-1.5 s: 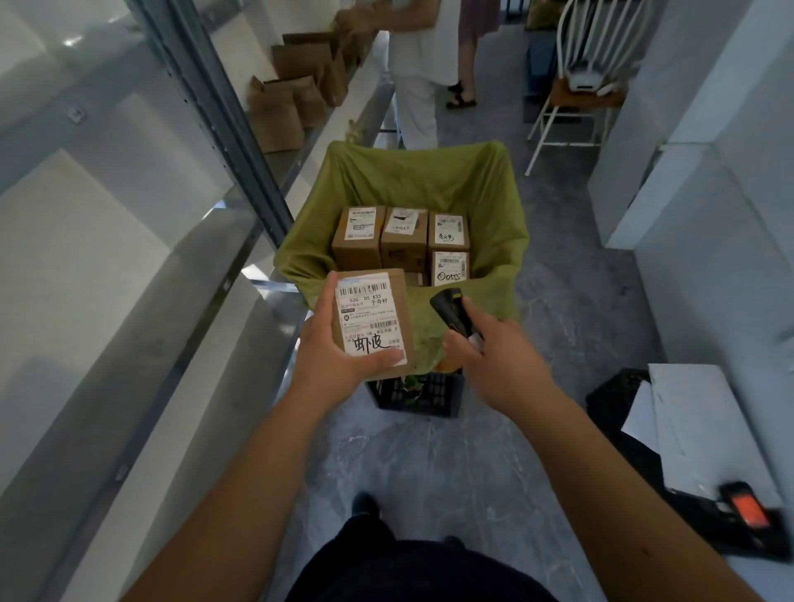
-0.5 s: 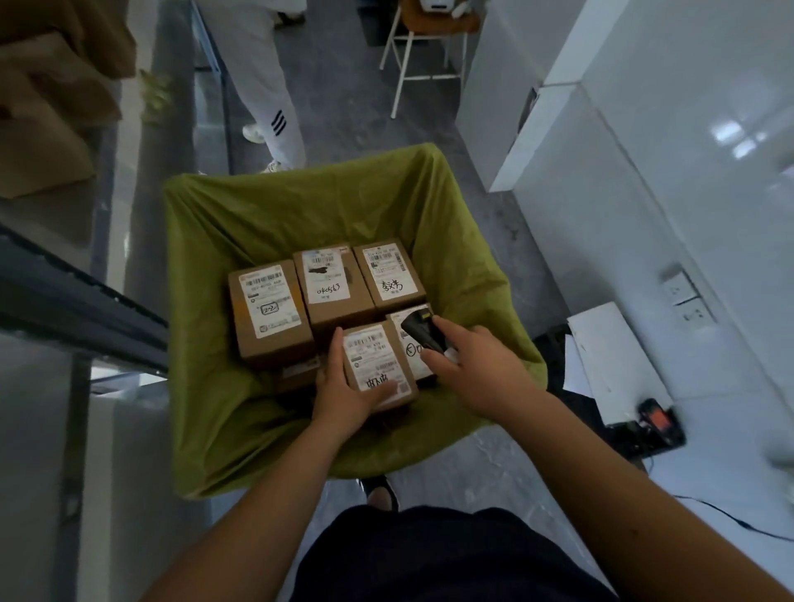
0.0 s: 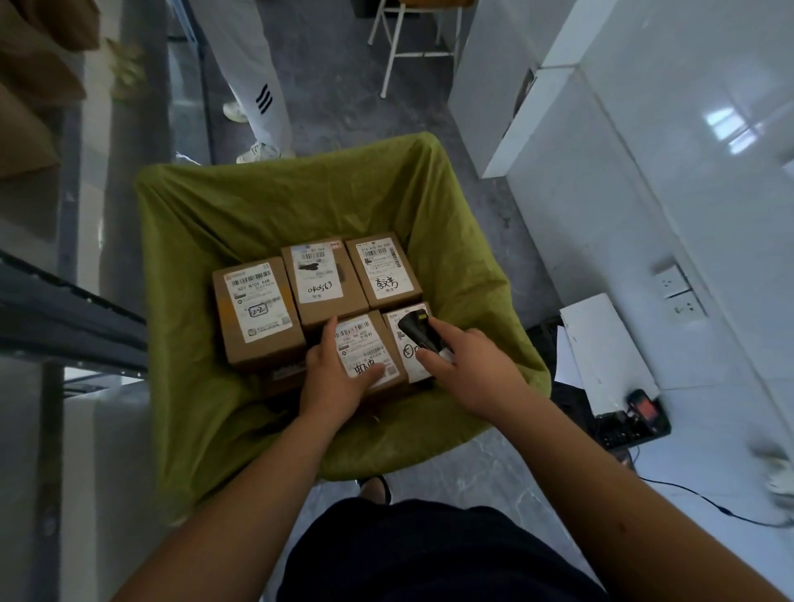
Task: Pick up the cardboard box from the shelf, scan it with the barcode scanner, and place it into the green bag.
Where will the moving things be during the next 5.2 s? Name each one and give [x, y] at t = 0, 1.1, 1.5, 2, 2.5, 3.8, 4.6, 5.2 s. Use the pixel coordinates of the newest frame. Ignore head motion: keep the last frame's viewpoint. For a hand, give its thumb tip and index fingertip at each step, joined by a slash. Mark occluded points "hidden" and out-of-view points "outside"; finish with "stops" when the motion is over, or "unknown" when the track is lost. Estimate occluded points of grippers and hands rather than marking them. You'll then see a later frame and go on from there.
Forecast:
black handheld barcode scanner: [422, 331] [428, 331] [424, 338] [381, 489] outside hidden hidden hidden
left hand: [383, 366]/[332, 316] [384, 364]/[338, 317] [383, 385]/[325, 359] [383, 592]/outside outside unknown
right hand: [421, 346]/[434, 310] [428, 346]/[438, 310] [433, 353]/[424, 312] [405, 505]/[357, 456] outside unknown

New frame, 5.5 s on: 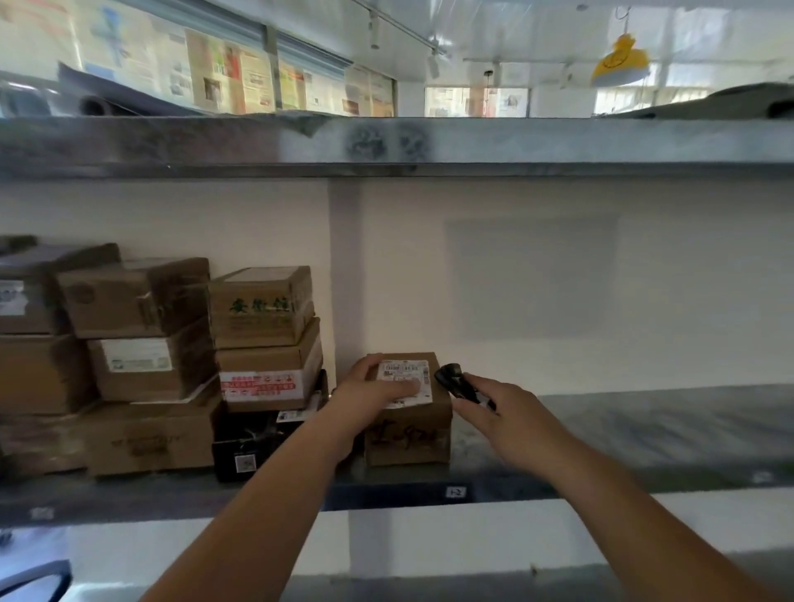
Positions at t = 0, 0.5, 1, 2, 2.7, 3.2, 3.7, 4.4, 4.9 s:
black handheld barcode scanner: [459, 385] [480, 401] [494, 456] outside outside outside hidden hidden hidden
cardboard box with blue circled number on label: [406, 407] [414, 397] [413, 403] [428, 417] [514, 493] outside outside hidden outside
left hand: [424, 386]/[392, 360] [431, 424]/[393, 344] [426, 473]/[379, 362] [445, 501]/[405, 394] [544, 601]/[506, 453] outside unknown
right hand: [455, 395]/[445, 375] [478, 409]/[465, 388] [492, 472]/[487, 430] outside outside outside unknown

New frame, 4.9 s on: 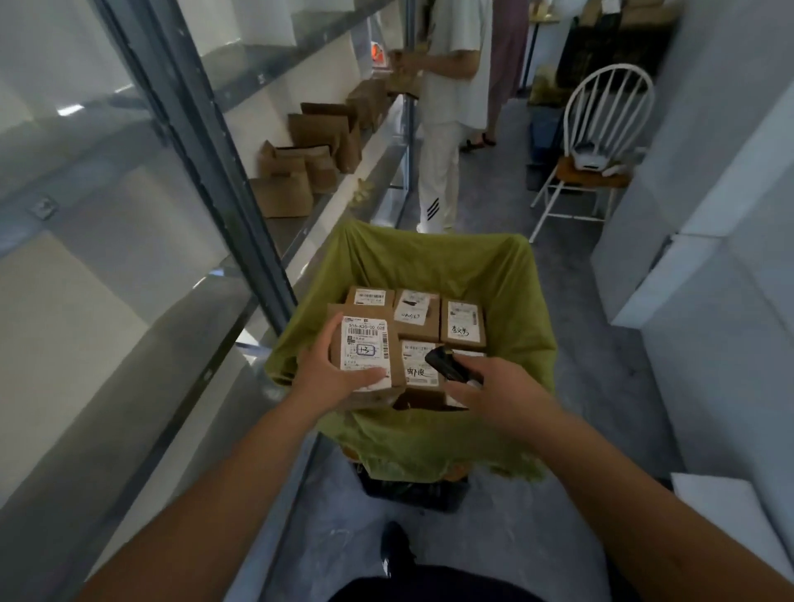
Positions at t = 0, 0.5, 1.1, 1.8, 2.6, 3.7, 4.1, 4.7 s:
black handheld barcode scanner: [449, 365] [420, 346] [413, 354] [415, 357] [364, 425] hidden hidden hidden
left hand: [384, 381]/[345, 320] [372, 360]/[354, 314] [367, 376]/[351, 327] [377, 371]/[359, 343] [352, 471]/[295, 456] unknown
right hand: [446, 379]/[449, 358] [416, 354]/[428, 338] [407, 359]/[422, 344] [411, 367]/[423, 338] [374, 438]/[361, 410] unknown

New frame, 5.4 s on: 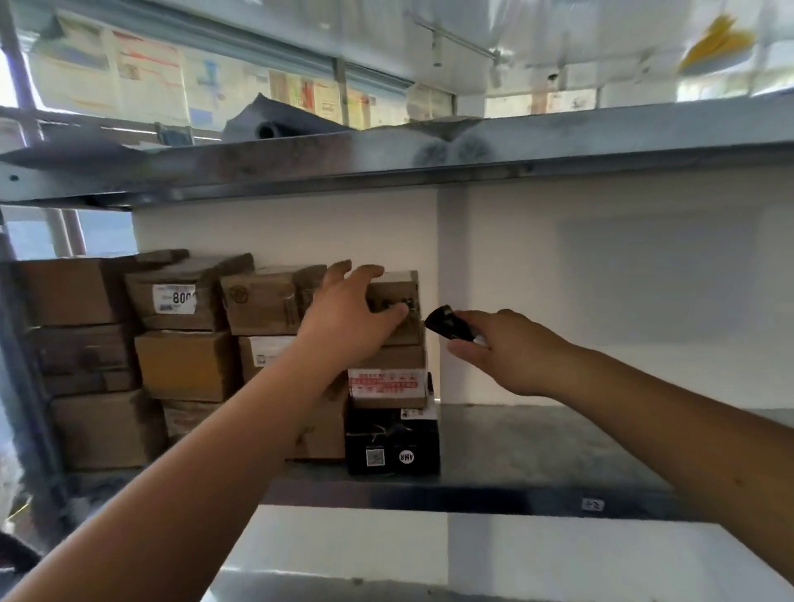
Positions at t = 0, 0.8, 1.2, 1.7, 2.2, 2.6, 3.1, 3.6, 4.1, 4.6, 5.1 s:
black handheld barcode scanner: [449, 325] [465, 318] [483, 320] [596, 336] [656, 399] [677, 442] [688, 504] [713, 539] outside outside hidden
cardboard box with green lettering and yellowish label: [385, 308] [403, 308] [422, 288] [529, 299] [566, 360] [542, 372] [546, 374] [568, 388] [576, 513] outside outside
left hand: [404, 305]/[381, 266] [397, 284]/[378, 250] [436, 297]/[398, 217] [553, 340]/[501, 231] [608, 403]/[536, 303] [577, 421]/[530, 322] [573, 425]/[541, 327] [605, 444]/[555, 327] outside/[538, 418] outside unknown
right hand: [450, 338]/[448, 317] [458, 327]/[461, 305] [474, 327]/[471, 305] [590, 346]/[581, 322] [652, 409]/[633, 376] [688, 455]/[662, 410] [708, 528]/[668, 468] [727, 565]/[694, 498] outside outside unknown

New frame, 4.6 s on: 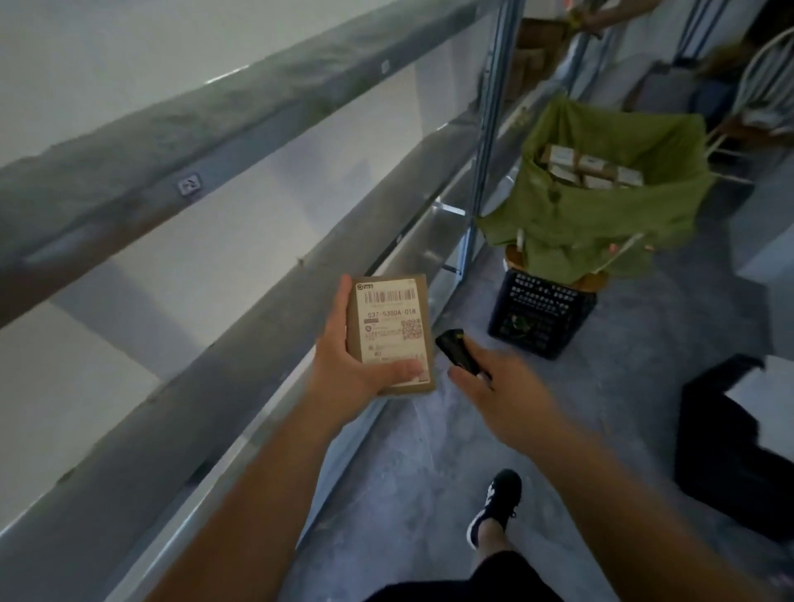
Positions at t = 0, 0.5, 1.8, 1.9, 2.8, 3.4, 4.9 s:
black handheld barcode scanner: [459, 353] [571, 299] [648, 140] [651, 136] [712, 136] [706, 144] [511, 172]
cardboard box with green lettering and yellowish label: [391, 334] [529, 270] [607, 123] [608, 126] [661, 148] [652, 156] hidden
left hand: [420, 369]/[350, 282] [552, 294]/[501, 224] [620, 126]/[596, 104] [617, 132]/[596, 106] [662, 144]/[634, 129] [649, 151]/[633, 142] [484, 200]/[437, 191]
right hand: [453, 367]/[455, 344] [568, 306]/[584, 287] [641, 134]/[661, 143] [645, 128]/[667, 139] [710, 130]/[719, 140] [706, 134]/[707, 151] [521, 176]/[498, 161]

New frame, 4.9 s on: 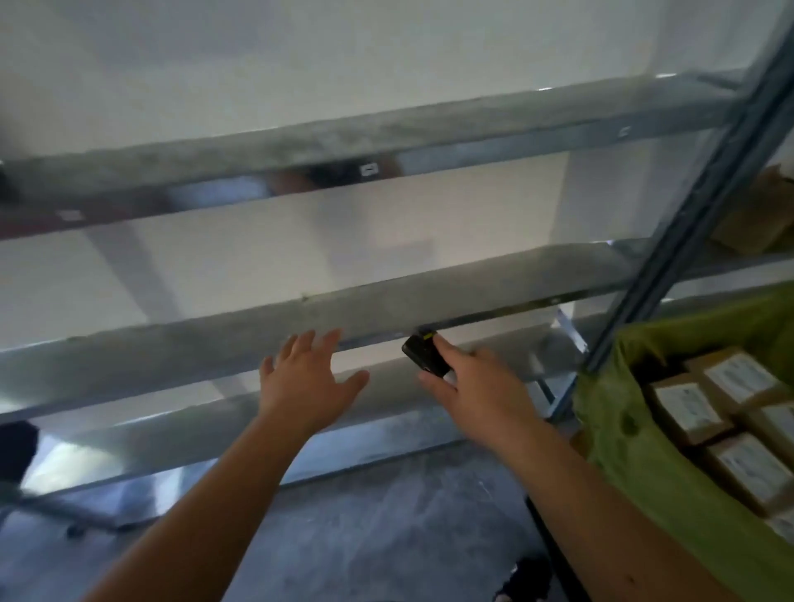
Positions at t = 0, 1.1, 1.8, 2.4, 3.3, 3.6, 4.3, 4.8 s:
black handheld barcode scanner: [426, 355] outside outside outside outside outside [64, 269] [158, 410]
cardboard box with red-and-white tape: hidden outside outside outside outside outside outside [30, 358]
left hand: [367, 365]/[335, 320] outside outside outside outside outside [1, 290]/outside [124, 398]/[24, 297]
right hand: [420, 369]/[434, 330] outside outside outside outside outside [48, 282]/[74, 240] [140, 428]/[163, 384]

